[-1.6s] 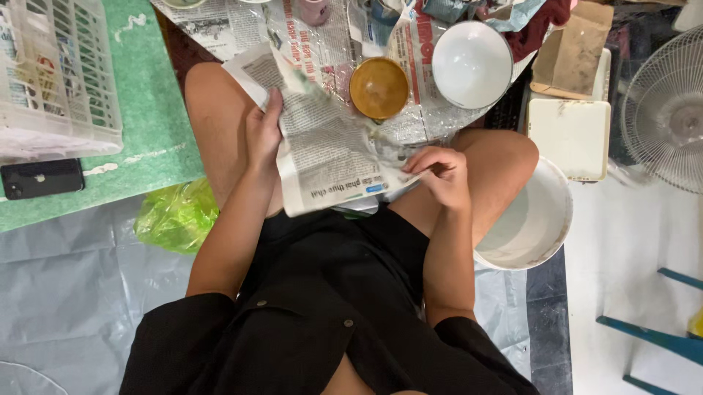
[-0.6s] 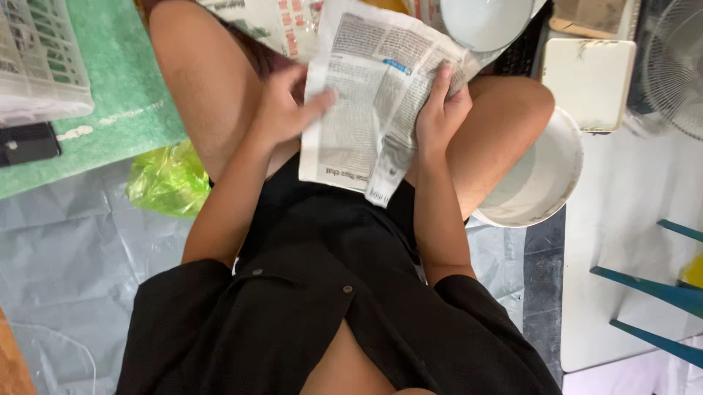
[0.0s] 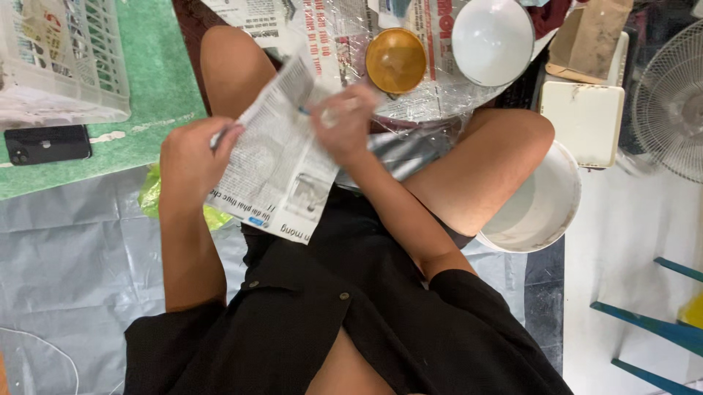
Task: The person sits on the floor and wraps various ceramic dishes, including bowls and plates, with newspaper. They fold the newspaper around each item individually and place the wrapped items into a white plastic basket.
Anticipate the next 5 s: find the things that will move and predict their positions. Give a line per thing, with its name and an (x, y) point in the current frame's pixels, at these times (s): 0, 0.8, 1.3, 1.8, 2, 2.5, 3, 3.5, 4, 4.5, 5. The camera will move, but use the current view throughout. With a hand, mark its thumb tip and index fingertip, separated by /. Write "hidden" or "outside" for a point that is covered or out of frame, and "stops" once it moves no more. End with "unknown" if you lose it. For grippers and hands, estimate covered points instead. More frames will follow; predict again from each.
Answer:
small newspaper sheet: (280, 154) (276, 113) (273, 99) (273, 108) (276, 119) (259, 106) (274, 104) (284, 128) (290, 113) (286, 112) (247, 135)
small red and white cup: hidden hidden hidden hidden (279, 41) (251, 112) (266, 106) (262, 112) (262, 111) (260, 116) hidden
left hand: (243, 128)/(234, 123) (288, 144)/(288, 111) (296, 137)/(297, 112) (290, 141)/(293, 118) (283, 142)/(281, 129) (204, 133)/(188, 118) (242, 147)/(243, 127) (272, 148)/(263, 128) (277, 145)/(263, 124) (276, 148)/(262, 127) (238, 104)/(218, 81)
right hand: (311, 106)/(330, 95) (361, 2)/outside outside unknown

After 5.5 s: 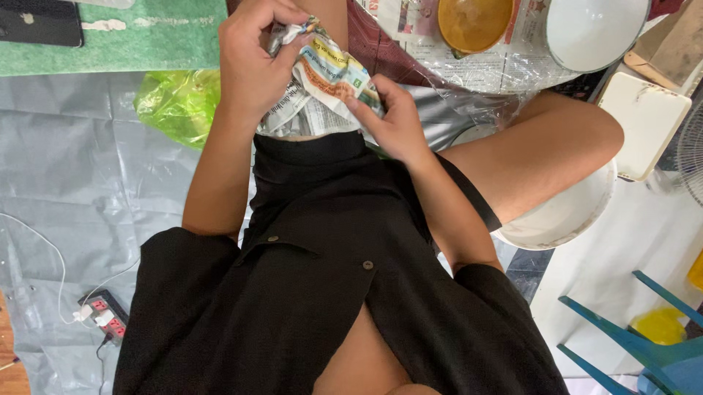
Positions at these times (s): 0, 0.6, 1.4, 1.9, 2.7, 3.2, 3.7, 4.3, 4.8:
small newspaper sheet: (319, 82) (291, 93) (287, 76) (291, 65) outside hidden hidden outside outside
left hand: (308, 33)/(299, 19) (285, 43)/(292, 25) (280, 108)/(274, 97) (287, 82)/(283, 75) (426, 67)/(442, 28) (454, 64)/(484, 17) (438, 67)/(458, 47) outside outside
right hand: (348, 101)/(355, 92) (305, 132)/(305, 67) (326, 115)/(293, 64) (320, 107)/(307, 93) (545, 5)/outside unknown

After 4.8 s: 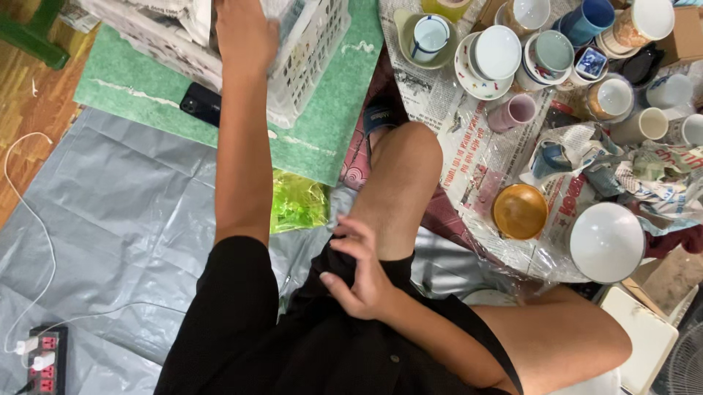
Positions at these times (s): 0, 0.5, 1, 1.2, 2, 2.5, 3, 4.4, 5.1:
large newspaper sheet with blue banner: (203, 16) (339, 110) (479, 205) (488, 220) (490, 213) (429, 213) (416, 181) (389, 175) (388, 185)
right hand: (327, 273)/(338, 240) (342, 262)/(358, 232) (516, 235)/(521, 210) (513, 241)/(507, 224) (480, 271)/(487, 269) (476, 261)/(466, 252) (456, 252)/(447, 248) (468, 243)/(503, 238) (430, 221)/(447, 192)

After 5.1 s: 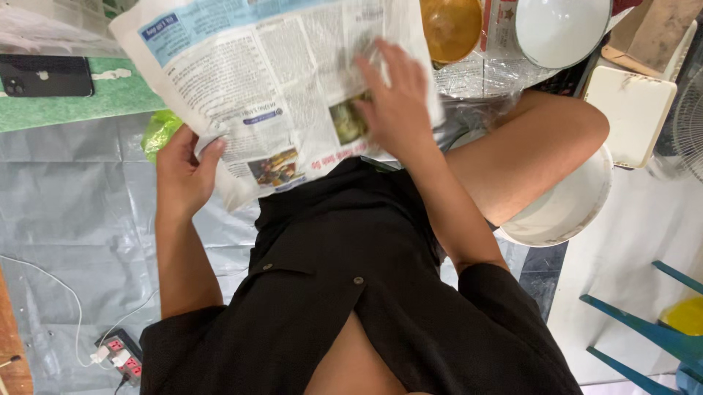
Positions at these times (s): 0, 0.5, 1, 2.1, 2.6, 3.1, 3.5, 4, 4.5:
large newspaper sheet with blue banner: (280, 88) (266, 101) (273, 99) (248, 104) (255, 102) (236, 105) (228, 105) (244, 104) (273, 101)
large white bowl with blue pattern: (562, 22) (562, 22) (552, 53) (346, 55) (269, 88) (270, 94) (270, 97) stops
left hand: (221, 144)/(216, 122) (208, 121)/(202, 113) (207, 119)/(203, 112) (192, 116)/(193, 111) (173, 117)/(164, 110) (228, 136)/(242, 123) (195, 76)/(187, 43) (227, 77)/(218, 66) (229, 78)/(220, 65)
right hand: (355, 107)/(354, 61) (356, 97)/(361, 54) (518, 37)/(528, 36) (359, 113)/(352, 111) (311, 154)/(295, 145) (307, 159)/(286, 147) (306, 161)/(287, 150) (354, 101)/(352, 87) (368, 75)/(360, 70)

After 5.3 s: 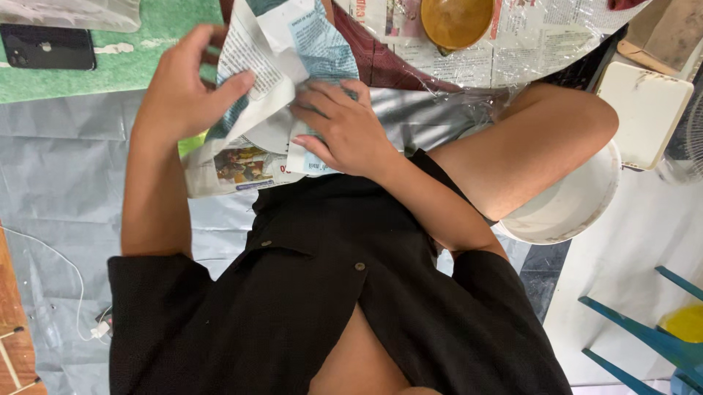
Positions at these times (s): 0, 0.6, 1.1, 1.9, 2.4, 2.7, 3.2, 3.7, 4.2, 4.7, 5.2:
large newspaper sheet with blue banner: (280, 93) (288, 103) (289, 109) (335, 115) (326, 106) (288, 114) (284, 121) (305, 130) (299, 116) (289, 119) (287, 105)
large white bowl with blue pattern: (280, 104) (282, 103) (279, 120) (290, 88) (304, 97) (305, 86) (309, 118) (313, 96) (313, 105) (307, 100) (293, 98)
left hand: (251, 79)/(233, 37) (313, 78)/(294, 25) (297, 84)/(287, 29) (238, 60)/(235, 50) (261, 65)/(250, 56) (226, 70)/(237, 42) (216, 55)/(229, 40) (254, 152)/(220, 107) (298, 165)/(288, 125) (240, 152)/(238, 127) (299, 185)/(295, 171)
right hand: (296, 142)/(295, 112) (298, 148)/(304, 137) (302, 154)/(306, 129) (420, 90)/(450, 55) (348, 113)/(370, 95) (354, 90)/(357, 71) (355, 100)/(360, 79) (360, 88)/(368, 66) (328, 109)/(322, 80) (301, 117)/(291, 87) (306, 134)/(289, 103)

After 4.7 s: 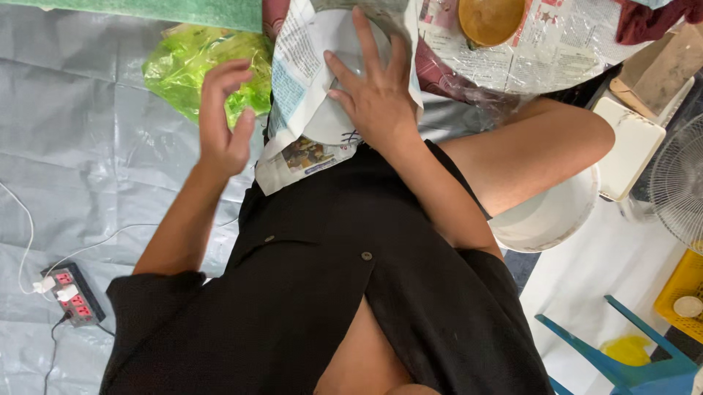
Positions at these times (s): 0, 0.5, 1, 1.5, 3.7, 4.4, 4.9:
large newspaper sheet with blue banner: (319, 93) (321, 78) (354, 80) (354, 87) (332, 107) (337, 99) (341, 92)
large white bowl with blue pattern: (341, 77) (329, 72) (343, 96) (349, 77) hidden hidden hidden
left hand: (264, 116)/(266, 89) (321, 161)/(319, 146) (315, 145)/(326, 134) (323, 135)/(330, 124) unknown
right hand: (330, 93)/(327, 60) (329, 113)/(319, 77) (394, 99)/(403, 58) (422, 130)/(416, 136) (359, 146)/(335, 133) (367, 148)/(345, 138) (357, 128)/(337, 102)

